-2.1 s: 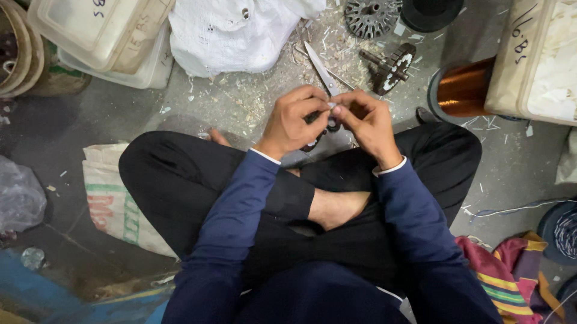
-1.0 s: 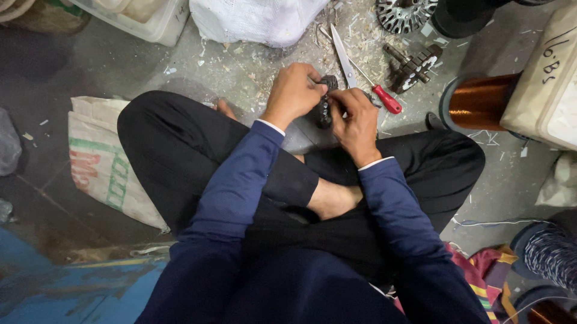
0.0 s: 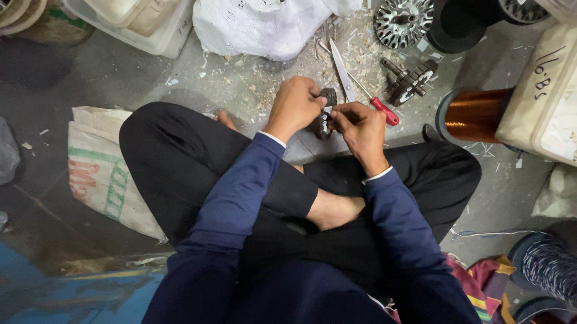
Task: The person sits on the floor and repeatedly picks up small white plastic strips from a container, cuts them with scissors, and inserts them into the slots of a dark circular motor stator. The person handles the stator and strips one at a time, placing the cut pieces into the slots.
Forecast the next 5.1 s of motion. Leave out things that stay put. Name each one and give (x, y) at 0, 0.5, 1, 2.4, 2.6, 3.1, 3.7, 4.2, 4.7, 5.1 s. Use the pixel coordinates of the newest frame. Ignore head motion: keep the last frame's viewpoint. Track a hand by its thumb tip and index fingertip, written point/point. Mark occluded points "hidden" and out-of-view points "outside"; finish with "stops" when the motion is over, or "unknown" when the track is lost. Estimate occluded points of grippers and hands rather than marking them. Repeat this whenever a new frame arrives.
dark circular motor stator: (325, 112) (326, 113) (325, 111) (318, 111) (323, 105) (339, 101) (340, 100) (332, 99) (327, 92) (324, 94)
small white plastic strip: hidden hidden hidden hidden hidden hidden hidden (361, 75) (50, 111) hidden
left hand: (324, 100)/(317, 96) (324, 100)/(316, 96) (324, 99)/(316, 93) (320, 89)/(314, 71) (319, 82)/(311, 70) (329, 93)/(333, 85) (331, 88)/(330, 83) (319, 87)/(324, 85) (314, 91)/(320, 77) (312, 84)/(316, 77)
right hand: (334, 112)/(334, 111) (330, 112)/(331, 113) (329, 112)/(331, 109) (328, 117)/(329, 101) (334, 111)/(336, 96) (350, 91)/(350, 84) (349, 91)/(349, 85) (366, 72)/(367, 71) (270, 194)/(258, 183) (339, 88)/(337, 81)

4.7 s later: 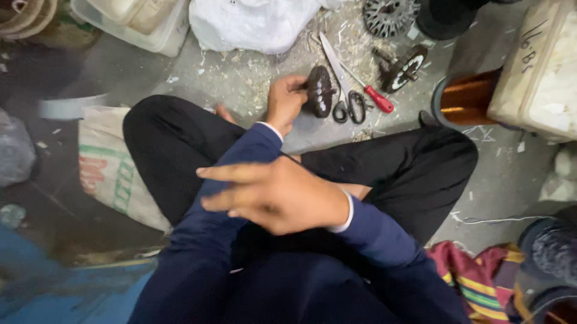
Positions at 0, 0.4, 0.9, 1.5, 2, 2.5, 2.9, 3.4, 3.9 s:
dark circular motor stator: (319, 92) (316, 93) (319, 92) (319, 86) (319, 86) (325, 71) (327, 86) (323, 88) (326, 81)
small white plastic strip: hidden hidden hidden hidden hidden hidden hidden (324, 85) (135, 73)
left hand: (307, 93)/(312, 79) (305, 86)/(308, 79) (307, 85)/(313, 82) (320, 82)/(314, 71) (318, 81)/(311, 71) (309, 78)/(315, 69) (313, 83)/(315, 73) (314, 76)/(318, 79) (312, 78)/(315, 77)
right hand: (265, 183)/(252, 173) (329, 86)/(327, 79) (328, 86)/(327, 78) (328, 81)/(332, 79) (368, 72)/(372, 68) (278, 111)/(273, 98) (333, 79)/(332, 73) (333, 80)/(334, 75) (287, 134)/(289, 126)

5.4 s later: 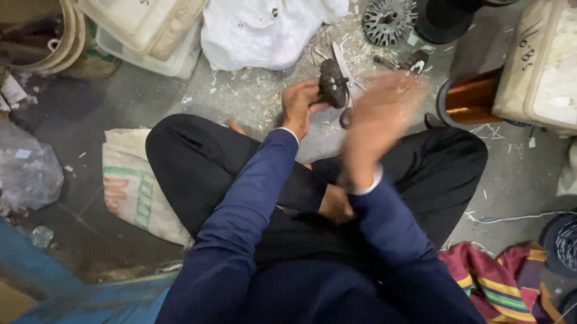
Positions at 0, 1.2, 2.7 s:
dark circular motor stator: (333, 84) (331, 86) (327, 73)
left hand: (319, 86)/(321, 79) (317, 86)/(322, 86) (320, 73)/(320, 68)
right hand: (371, 105)/(371, 98) (340, 85)/(340, 77) (329, 76)/(330, 75)

